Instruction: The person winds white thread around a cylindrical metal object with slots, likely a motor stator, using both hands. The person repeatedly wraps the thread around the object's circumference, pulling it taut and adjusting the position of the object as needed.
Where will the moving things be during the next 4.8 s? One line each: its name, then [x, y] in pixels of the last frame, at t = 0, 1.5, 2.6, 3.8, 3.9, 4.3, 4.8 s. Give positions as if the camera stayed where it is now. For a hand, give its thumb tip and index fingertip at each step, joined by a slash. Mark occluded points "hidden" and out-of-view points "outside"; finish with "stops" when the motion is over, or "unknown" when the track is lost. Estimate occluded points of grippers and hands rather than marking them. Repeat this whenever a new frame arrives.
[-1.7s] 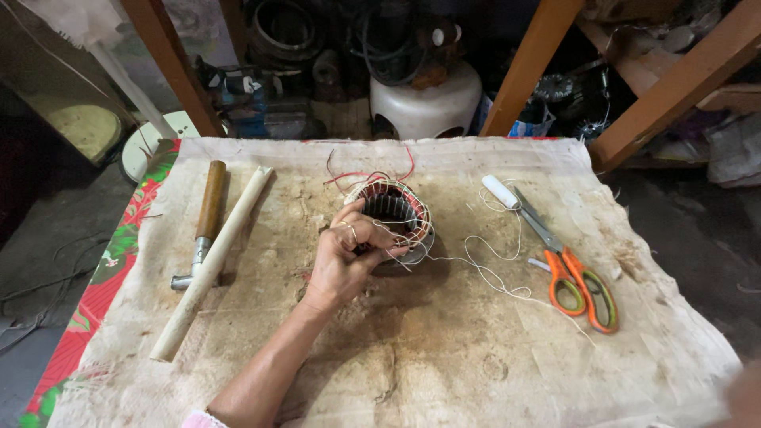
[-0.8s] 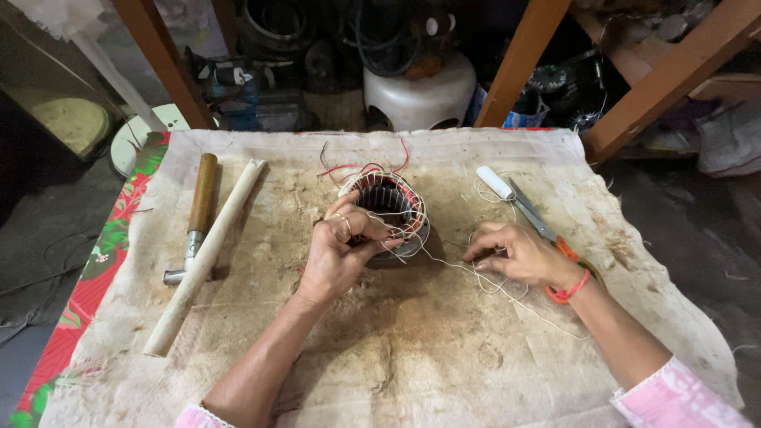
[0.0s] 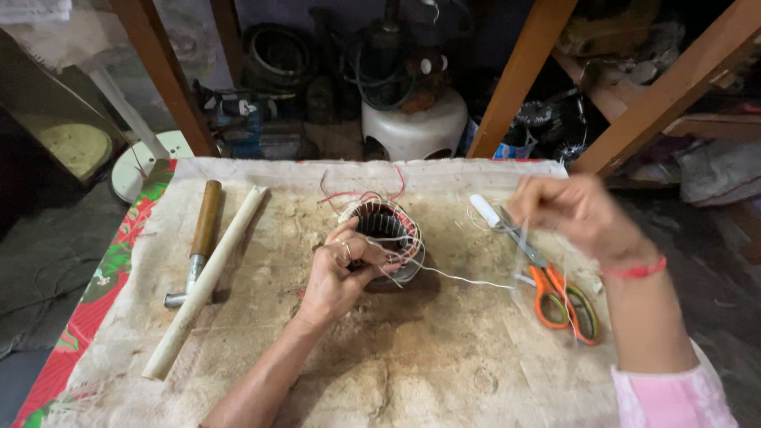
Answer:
white lacing thread: [505, 283] [458, 336] [456, 314] [401, 350] stops
copper wire needle: hidden hidden hidden [424, 256] [412, 260] [407, 283] [400, 281]
right hand: [513, 214]/[522, 215] [524, 243]/[524, 221] [420, 289]/[431, 268] [463, 263]/[441, 247] [436, 267]/[429, 258] [421, 293]/[428, 294] [408, 293]/[418, 294]

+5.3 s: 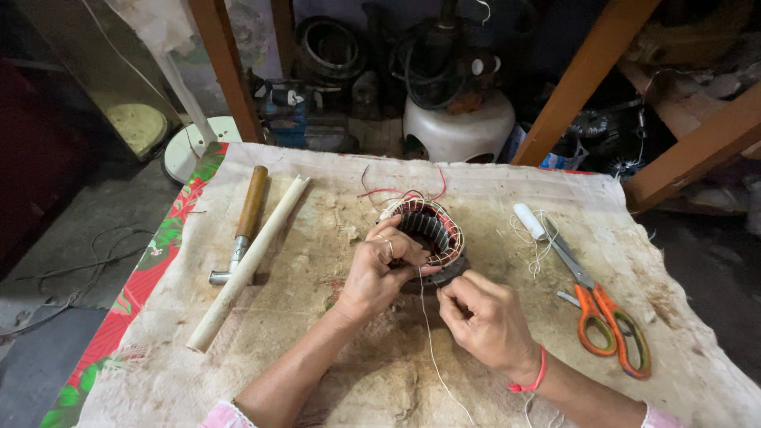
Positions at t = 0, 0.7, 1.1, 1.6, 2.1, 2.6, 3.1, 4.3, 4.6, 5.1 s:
white lacing thread: [433, 354] [433, 357] [435, 358] [436, 358] [444, 356] [469, 347] [463, 337] [477, 357] [474, 352] [466, 337]
copper wire needle: [436, 288] hidden hidden [435, 291] [440, 280] [449, 265] [437, 261] hidden hidden hidden
left hand: [428, 271]/[420, 266] [430, 271]/[420, 266] [430, 270]/[420, 265] [430, 270]/[420, 265] [430, 258]/[423, 254] [427, 234]/[418, 233] [432, 237]/[422, 235] [428, 257]/[422, 254] [422, 259]/[420, 253] [427, 269]/[421, 259]
right hand: [444, 298]/[450, 300] [445, 303]/[452, 305] [443, 302]/[451, 303] [445, 301]/[453, 304] [448, 288]/[458, 297] [458, 276]/[462, 283] [448, 271]/[456, 279] [442, 293]/[437, 272] [446, 289]/[440, 272] [432, 285]/[453, 267]

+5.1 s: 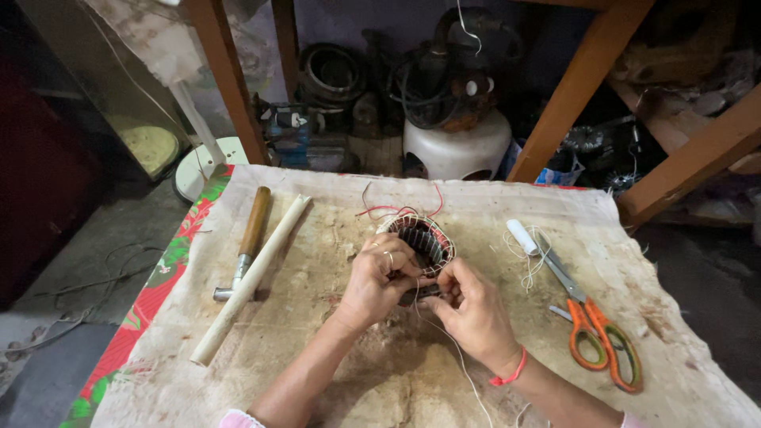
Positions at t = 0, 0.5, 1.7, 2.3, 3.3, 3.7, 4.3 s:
white lacing thread: [458, 351] [466, 333] [464, 330] [520, 292] [477, 316] [470, 318] [482, 347]
right hand: [425, 301]/[444, 282] [413, 272]/[410, 256] [432, 238]/[430, 225] [505, 204]/[508, 194] [450, 248]/[448, 242] [439, 278]/[435, 275] [463, 316]/[445, 299]

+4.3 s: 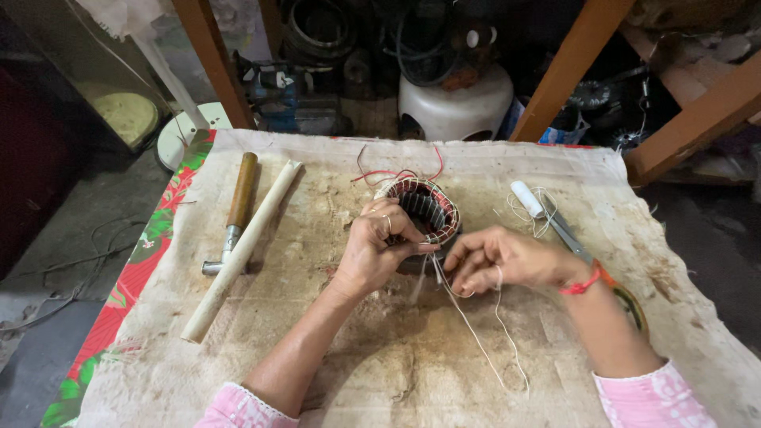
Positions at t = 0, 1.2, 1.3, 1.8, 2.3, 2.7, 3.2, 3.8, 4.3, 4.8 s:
white lacing thread: [487, 315] [484, 275] [482, 276] [481, 304] [480, 288] [473, 292] [503, 250] [465, 267] [502, 239] [500, 289]
right hand: [469, 284]/[449, 266] [424, 308]/[427, 297] [421, 308]/[420, 298] [557, 425]/[541, 416] [493, 284]/[493, 260] [470, 268]/[479, 265] [573, 230]/[585, 224] [470, 263]/[476, 255] [558, 261]/[554, 260] [524, 287]/[524, 248]

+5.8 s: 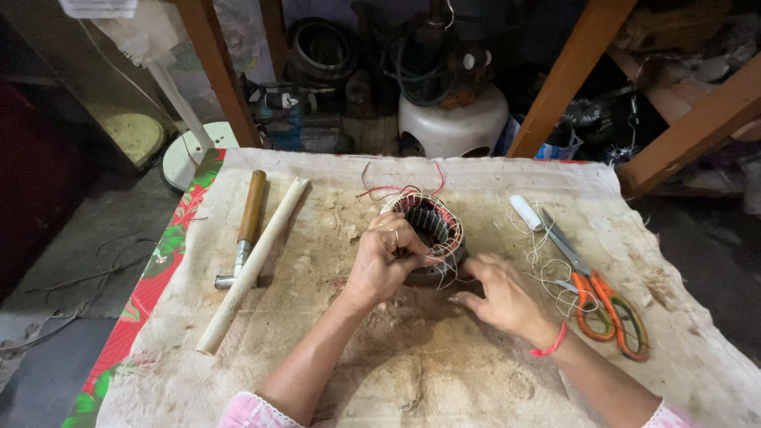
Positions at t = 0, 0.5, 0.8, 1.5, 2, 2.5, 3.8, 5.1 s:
white lacing thread: [458, 276] [508, 276] [495, 322] [486, 324] [450, 256] [509, 302] [521, 302] [442, 239]
left hand: [434, 263]/[421, 254] [433, 261]/[420, 256] [436, 263]/[420, 257] [435, 263]/[420, 255] [433, 262]/[418, 255] [432, 263]/[419, 255] [427, 272]/[424, 251] [420, 273]/[422, 252]
right hand: [458, 297]/[466, 275] [596, 311]/[591, 324] [522, 309]/[521, 288] [480, 274]/[488, 244] [462, 261]/[452, 271] [471, 213]/[464, 242] [434, 243]/[445, 258] [440, 244]/[448, 238]

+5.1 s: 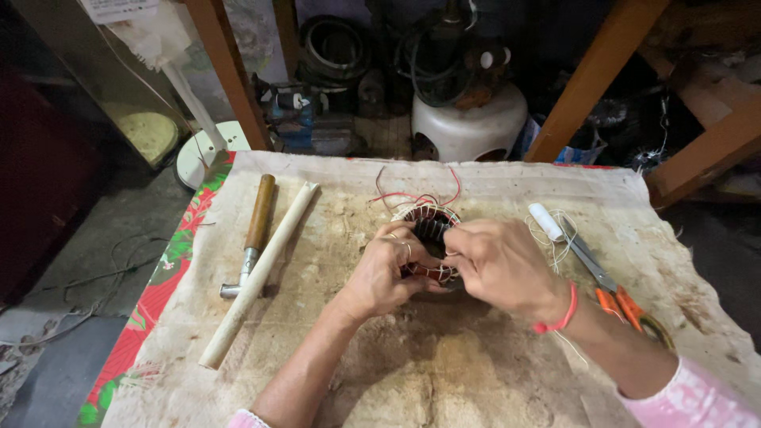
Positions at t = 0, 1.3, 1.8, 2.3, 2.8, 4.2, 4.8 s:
white lacing thread: [458, 256] [548, 321] [549, 321] [549, 321] [547, 319] [558, 304] [553, 301]
left hand: [432, 289]/[435, 267] [436, 281]/[442, 258] [437, 286]/[445, 271] [425, 290]/[444, 268] [442, 273]/[443, 266] [444, 297]/[438, 271] [441, 296]/[438, 271]
right hand: [456, 261]/[464, 255] [442, 298]/[445, 299] [439, 302]/[442, 300] [440, 302]/[446, 299] [438, 307]/[446, 307] [461, 303]/[459, 305] [456, 306]/[466, 312]

